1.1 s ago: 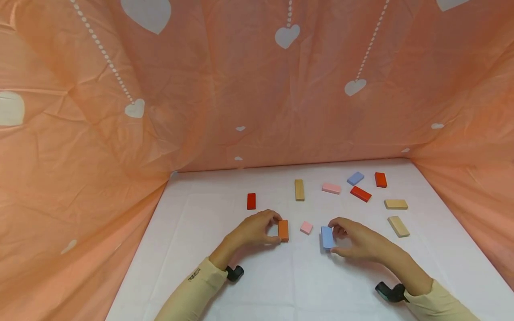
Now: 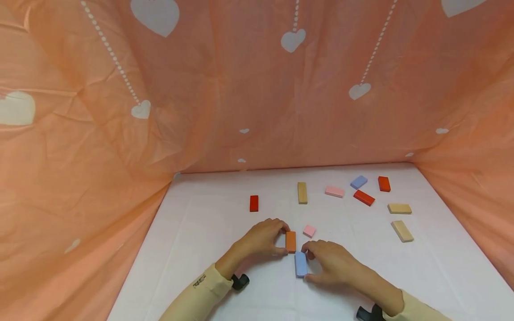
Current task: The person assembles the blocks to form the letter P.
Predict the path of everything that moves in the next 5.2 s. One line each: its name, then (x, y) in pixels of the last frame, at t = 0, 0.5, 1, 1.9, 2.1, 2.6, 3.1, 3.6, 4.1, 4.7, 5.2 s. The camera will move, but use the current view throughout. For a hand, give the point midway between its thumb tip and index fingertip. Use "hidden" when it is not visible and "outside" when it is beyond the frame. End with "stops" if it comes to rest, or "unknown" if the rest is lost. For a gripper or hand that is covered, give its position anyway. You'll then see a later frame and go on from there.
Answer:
right hand: (301, 267) (298, 268) (300, 271) (297, 273) (298, 273) (297, 273) (295, 259) stops

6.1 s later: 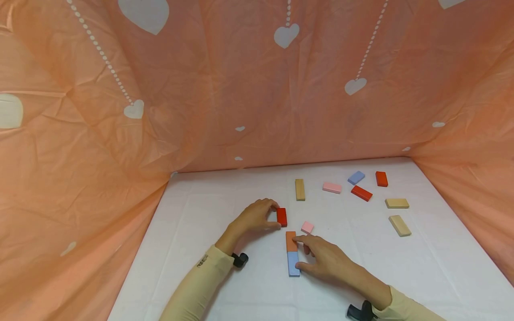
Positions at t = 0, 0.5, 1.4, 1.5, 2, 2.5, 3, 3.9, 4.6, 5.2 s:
left hand: (276, 218) (281, 222) (284, 222) (284, 222) (284, 227) (286, 237) (287, 241) stops
right hand: (292, 255) (292, 255) (292, 255) (292, 255) (294, 250) (305, 227) (320, 202) (326, 188) stops

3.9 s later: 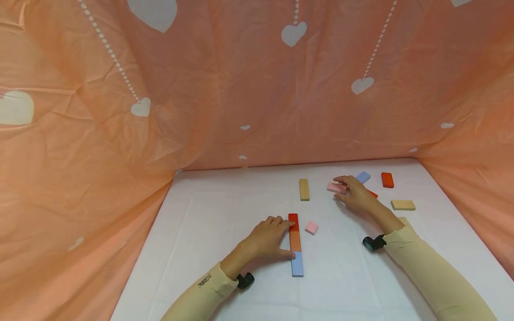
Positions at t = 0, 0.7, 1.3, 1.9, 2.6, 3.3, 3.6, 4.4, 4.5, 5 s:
long pink block: (337, 187) (336, 189) (334, 191) (332, 194) (314, 197) (303, 200) (299, 200) (292, 204) stops
right hand: (331, 188) (332, 190) (330, 192) (330, 196) (314, 199) (302, 202) (298, 203) (291, 206) stops

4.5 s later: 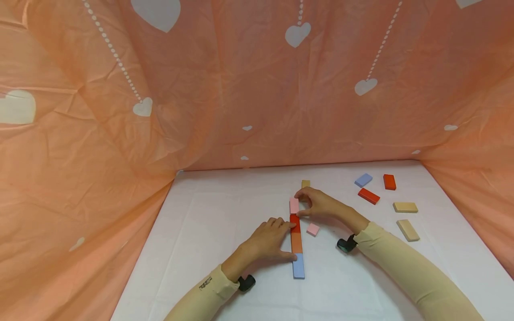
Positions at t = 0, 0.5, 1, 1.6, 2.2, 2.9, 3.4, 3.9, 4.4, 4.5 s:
right hand: (293, 208) (293, 208) (293, 207) (299, 194) (304, 191) (304, 192) (304, 191) (300, 189) (296, 189) (296, 188)

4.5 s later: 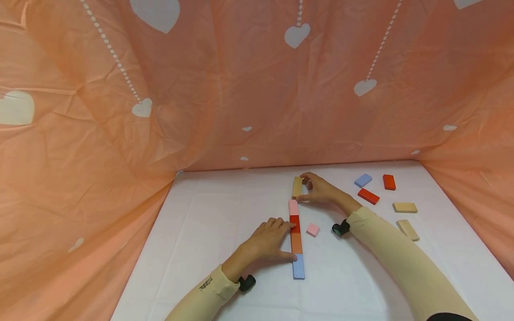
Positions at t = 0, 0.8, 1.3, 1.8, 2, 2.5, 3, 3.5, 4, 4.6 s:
right hand: (295, 189) (293, 189) (292, 190) (291, 190) (291, 190) (291, 191) (291, 189) (299, 188) (314, 190) (338, 192)

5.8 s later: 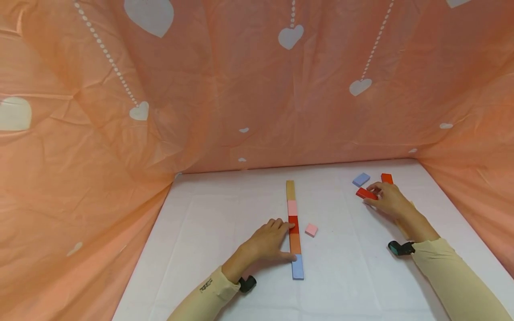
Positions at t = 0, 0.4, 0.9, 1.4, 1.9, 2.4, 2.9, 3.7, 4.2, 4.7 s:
red block: (366, 195) (366, 195) (354, 190) (338, 188) (322, 186) (311, 184) (306, 183) stops
right hand: (363, 196) (364, 196) (350, 192) (334, 190) (319, 187) (309, 185) (304, 184) (301, 184) stops

